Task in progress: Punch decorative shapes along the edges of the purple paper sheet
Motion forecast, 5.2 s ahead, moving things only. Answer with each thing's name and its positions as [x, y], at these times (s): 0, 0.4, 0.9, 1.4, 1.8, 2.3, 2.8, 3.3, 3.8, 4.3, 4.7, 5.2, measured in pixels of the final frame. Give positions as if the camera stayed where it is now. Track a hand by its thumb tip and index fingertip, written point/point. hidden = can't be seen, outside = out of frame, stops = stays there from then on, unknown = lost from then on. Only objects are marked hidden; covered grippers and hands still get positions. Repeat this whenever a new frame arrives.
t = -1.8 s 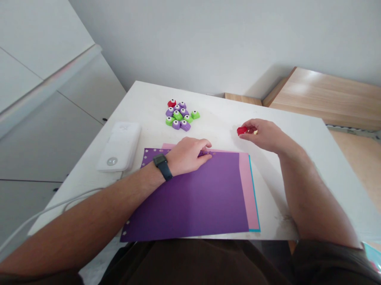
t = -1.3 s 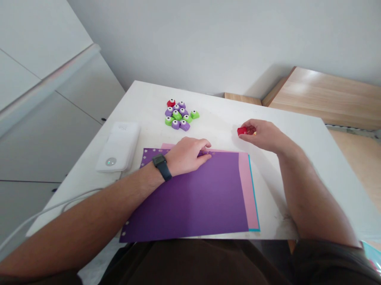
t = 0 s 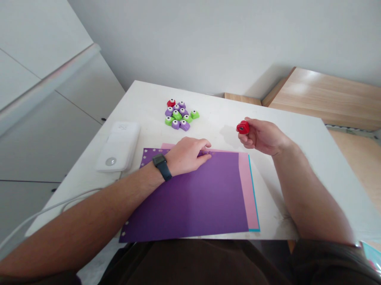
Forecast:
red craft punch: [243, 127] [243, 128] [246, 120] [223, 147] [223, 147] [225, 141] [216, 145] [218, 144] [244, 133] [244, 134] [283, 139] [292, 144]
left hand: [210, 155]/[211, 149] [210, 155]/[211, 149] [210, 155]/[211, 149] [211, 155]/[212, 148] [211, 155]/[212, 148] [210, 160]/[210, 153] [207, 161]/[207, 155] [208, 161]/[207, 156] [208, 161]/[207, 155] stops
right hand: [243, 119]/[241, 131] [243, 120]/[241, 132] [252, 117]/[249, 118] [224, 154]/[218, 145] [223, 154]/[217, 145] [223, 146]/[221, 139] [214, 145]/[214, 143] [216, 143]/[217, 139] [238, 136]/[239, 134] [241, 138]/[242, 130] [282, 136]/[278, 134] [282, 144]/[284, 142]

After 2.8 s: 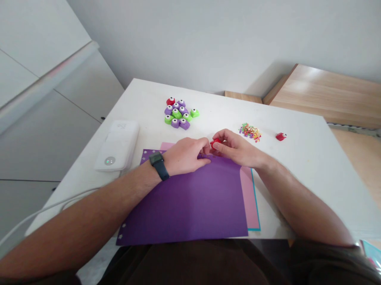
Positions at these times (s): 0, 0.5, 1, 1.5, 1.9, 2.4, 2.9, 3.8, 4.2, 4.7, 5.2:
red craft punch: [215, 144] [217, 143] [244, 132] [244, 133] [283, 138] [293, 143] [290, 143] [285, 144] stops
right hand: [214, 144]/[214, 142] [216, 142]/[217, 138] [238, 135]/[240, 133] [241, 136]/[242, 129] [283, 135]/[279, 132] [283, 143]/[285, 141] [279, 144]/[287, 138] [275, 135]/[289, 127] [208, 130]/[209, 122] [185, 129]/[185, 118] [188, 127]/[188, 122]

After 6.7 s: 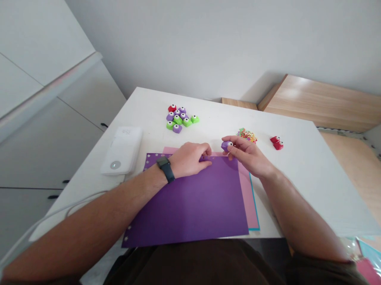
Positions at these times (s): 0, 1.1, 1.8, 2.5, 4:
purple craft punch: [227, 146] [223, 155] [222, 158] [222, 160] [222, 161]
right hand: [229, 149]/[224, 140] [222, 160]/[216, 148] [222, 165]/[214, 155] [221, 167]/[215, 158] [220, 167]/[216, 159]

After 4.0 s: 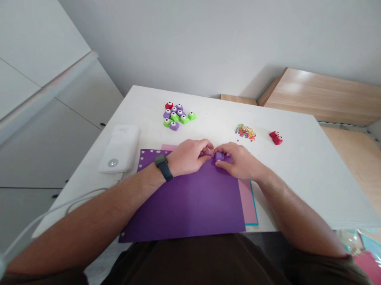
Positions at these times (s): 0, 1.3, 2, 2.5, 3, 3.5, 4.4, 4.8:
left hand: [209, 157]/[213, 150] [210, 157]/[214, 152] [222, 169]/[217, 154] [221, 169]/[217, 152] [216, 166]/[215, 150] [210, 160]/[214, 152] stops

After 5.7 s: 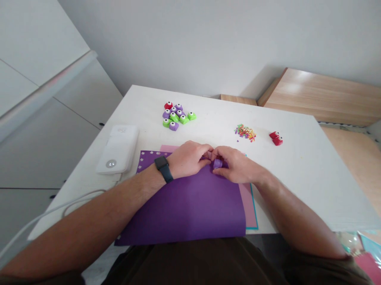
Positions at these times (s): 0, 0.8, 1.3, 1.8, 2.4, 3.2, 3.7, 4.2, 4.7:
purple craft punch: [217, 164] [218, 162] [218, 163] [218, 164] [218, 164] [218, 160] [218, 158] stops
left hand: [209, 161]/[215, 156] [209, 160]/[214, 154] [208, 160]/[214, 153] [209, 160]/[215, 155] [210, 161]/[214, 154] [211, 158]/[214, 154] [211, 160]/[214, 152] [215, 161]/[214, 154] [217, 160]/[215, 155]
right hand: [217, 171]/[214, 164] [219, 169]/[215, 160] [218, 169]/[218, 160] [216, 171]/[219, 164] [215, 171]/[220, 164] [220, 168]/[215, 157] [219, 164]/[213, 154] [222, 160]/[218, 155] [222, 159]/[218, 157]

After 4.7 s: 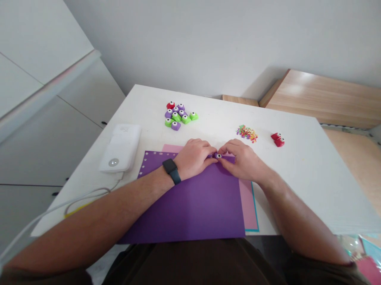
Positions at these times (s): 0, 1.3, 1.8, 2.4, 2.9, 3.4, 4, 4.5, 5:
purple craft punch: [218, 156] [218, 155] [219, 156] [218, 156] [219, 155] [221, 153] [227, 146] [228, 146] [236, 140]
left hand: [218, 160]/[216, 155] [216, 159]/[216, 155] [218, 160]/[216, 155] [217, 159]/[216, 155] [219, 161]/[216, 155] [217, 164]/[216, 149] [216, 163]/[216, 153] [215, 164]/[214, 163] [216, 164]/[213, 163]
right hand: [223, 160]/[219, 157] [220, 159]/[221, 158] [222, 159]/[222, 156] [221, 159]/[223, 159] [223, 160]/[219, 156] [224, 158]/[220, 153] [228, 148]/[229, 144] [226, 146]/[229, 144] unknown

